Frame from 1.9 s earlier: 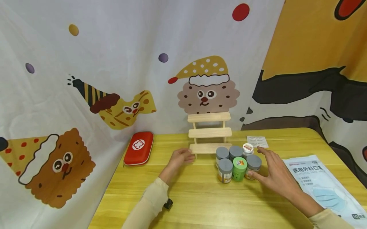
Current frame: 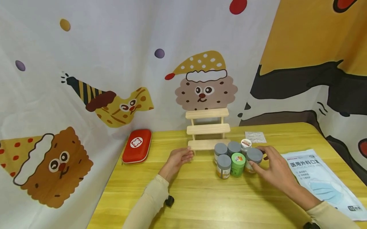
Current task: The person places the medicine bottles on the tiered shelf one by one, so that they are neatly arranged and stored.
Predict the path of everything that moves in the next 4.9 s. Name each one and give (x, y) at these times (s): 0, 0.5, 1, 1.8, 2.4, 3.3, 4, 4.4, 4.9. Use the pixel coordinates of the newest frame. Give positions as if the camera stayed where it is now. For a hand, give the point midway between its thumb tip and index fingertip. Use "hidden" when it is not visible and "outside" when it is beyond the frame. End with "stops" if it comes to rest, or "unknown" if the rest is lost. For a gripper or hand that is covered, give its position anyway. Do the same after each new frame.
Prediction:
gray-capped medicine bottle: (253, 160) (256, 152) (251, 136) (223, 119) (206, 112) (194, 106) stops
right hand: (255, 156) (259, 148) (254, 130) (226, 111) (207, 105) (195, 99) (193, 98) (193, 98) (196, 101)

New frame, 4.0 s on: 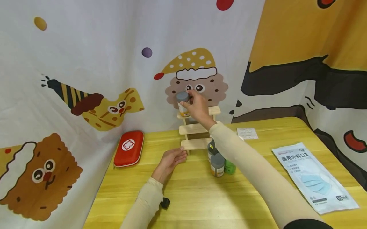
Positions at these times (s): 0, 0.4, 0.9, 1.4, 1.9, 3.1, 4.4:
right hand: (184, 97) (184, 97) (187, 100) (197, 111) (211, 125) (234, 157) (233, 159)

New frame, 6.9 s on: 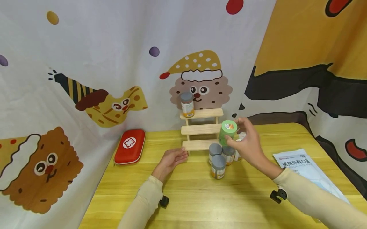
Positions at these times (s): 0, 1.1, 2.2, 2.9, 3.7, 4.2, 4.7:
green medicine bottle: (228, 133) (211, 110) (203, 105) stops
right hand: (231, 130) (214, 107) (205, 101) (205, 99) (205, 98) (207, 103) (211, 114)

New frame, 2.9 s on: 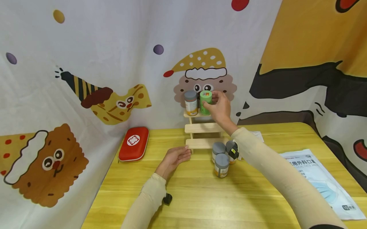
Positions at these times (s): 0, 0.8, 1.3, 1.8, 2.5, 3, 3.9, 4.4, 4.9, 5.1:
right hand: (208, 98) (209, 97) (211, 101) (215, 112) (222, 138) (226, 153) (226, 163) stops

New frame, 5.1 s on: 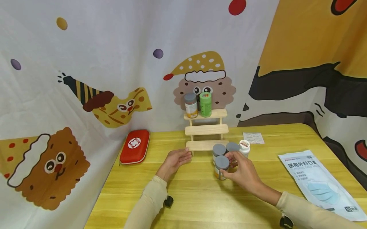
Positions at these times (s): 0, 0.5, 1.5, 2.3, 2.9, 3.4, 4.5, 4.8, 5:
gray-capped medicine bottle: (222, 167) (222, 168) (224, 154) (230, 122) (225, 110) (221, 104) stops
right hand: (225, 166) (226, 165) (228, 150) (233, 116) (228, 103) (225, 98) stops

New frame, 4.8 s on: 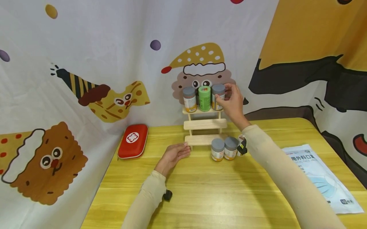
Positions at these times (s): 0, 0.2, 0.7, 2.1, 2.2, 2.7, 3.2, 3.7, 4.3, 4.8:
small white medicine bottle: (242, 146) (242, 146) (242, 146) (242, 146) (242, 146) (242, 145) (242, 144) (243, 141) (239, 128) (231, 116)
right hand: (222, 90) (222, 90) (224, 98) (239, 134) (240, 135) (243, 139) (244, 140) (245, 136) (242, 123) (233, 112)

